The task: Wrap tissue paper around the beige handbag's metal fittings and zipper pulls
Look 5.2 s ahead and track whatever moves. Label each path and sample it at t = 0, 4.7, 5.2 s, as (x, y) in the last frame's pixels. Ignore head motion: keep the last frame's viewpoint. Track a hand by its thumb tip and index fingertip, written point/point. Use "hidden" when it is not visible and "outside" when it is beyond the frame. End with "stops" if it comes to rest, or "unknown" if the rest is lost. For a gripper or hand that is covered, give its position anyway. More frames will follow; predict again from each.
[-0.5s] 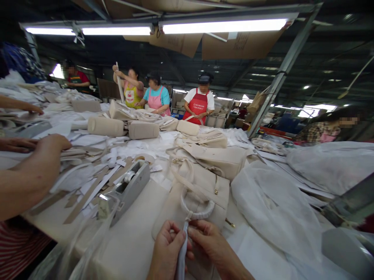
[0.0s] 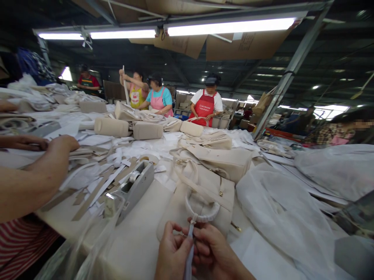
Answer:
right hand: (193, 228)/(187, 226) (279, 198)/(272, 196) (270, 192)/(274, 194)

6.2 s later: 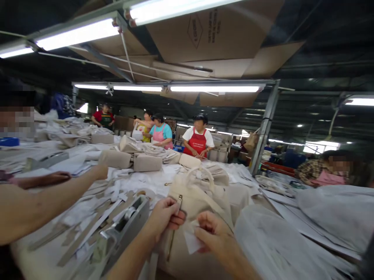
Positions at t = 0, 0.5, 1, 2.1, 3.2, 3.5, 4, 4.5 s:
beige handbag: (196, 222) (195, 223) (193, 220) (191, 214) (193, 224) (192, 223) (192, 223) (193, 226)
small white tissue paper piece: (192, 237) (184, 226) (177, 220) (173, 208) (174, 218) (173, 217) (172, 221) (173, 222)
left hand: (185, 203)/(176, 209) (183, 210)/(176, 215) (180, 211)/(173, 215) (175, 209)/(167, 208) (175, 214)/(173, 218) (175, 212)/(171, 218) (173, 216)/(174, 217) (174, 215)/(172, 221)
right hand: (194, 230)/(196, 226) (190, 217)/(194, 220) (182, 211)/(185, 213) (179, 206)/(182, 206) (178, 208)/(180, 213) (178, 207)/(181, 209) (176, 211)/(180, 212) (178, 209)/(178, 214)

